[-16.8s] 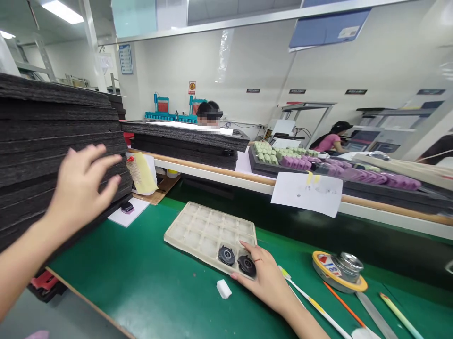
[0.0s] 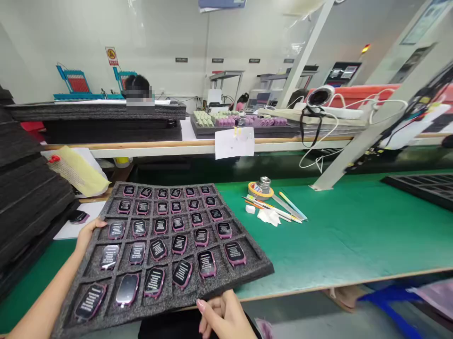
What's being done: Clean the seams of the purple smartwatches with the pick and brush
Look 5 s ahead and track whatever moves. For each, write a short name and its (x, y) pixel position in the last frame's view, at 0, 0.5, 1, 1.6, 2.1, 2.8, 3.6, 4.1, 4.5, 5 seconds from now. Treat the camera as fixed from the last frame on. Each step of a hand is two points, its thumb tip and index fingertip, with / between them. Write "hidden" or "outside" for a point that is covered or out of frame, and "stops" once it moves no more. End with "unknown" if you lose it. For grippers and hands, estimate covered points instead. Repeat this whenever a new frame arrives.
black foam tray of purple smartwatches: (168, 240) (181, 228) (195, 204) (192, 200) stops
left hand: (110, 222)/(115, 214) (127, 210)/(125, 203) (171, 200)/(173, 196) (189, 198)/(186, 187) (191, 202)/(188, 190) (191, 201)/(187, 188) (192, 213)/(191, 198) (193, 219)/(192, 204) (189, 234)/(193, 214) (188, 239)/(191, 217)
right hand: (200, 292)/(201, 295) (240, 218)/(230, 214) (222, 192)/(217, 187) (219, 194)/(214, 186) (211, 193)/(207, 186) (216, 208)/(211, 197) (225, 207)/(223, 191) (226, 210)/(223, 197) (235, 205)/(235, 185) (232, 207)/(229, 193)

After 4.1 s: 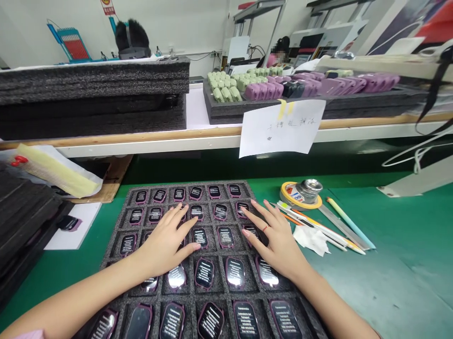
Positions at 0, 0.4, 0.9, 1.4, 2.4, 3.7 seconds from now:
left hand: (198, 244)/(198, 218) (191, 270)/(198, 238) (190, 275)/(195, 240) (191, 274)/(197, 241) (192, 278)/(196, 244) (172, 310)/(202, 304)
right hand: (245, 230)/(241, 209) (260, 232)/(264, 204) (254, 229)/(251, 206) (295, 239)/(319, 202) (256, 261)/(245, 233) (265, 250)/(255, 227)

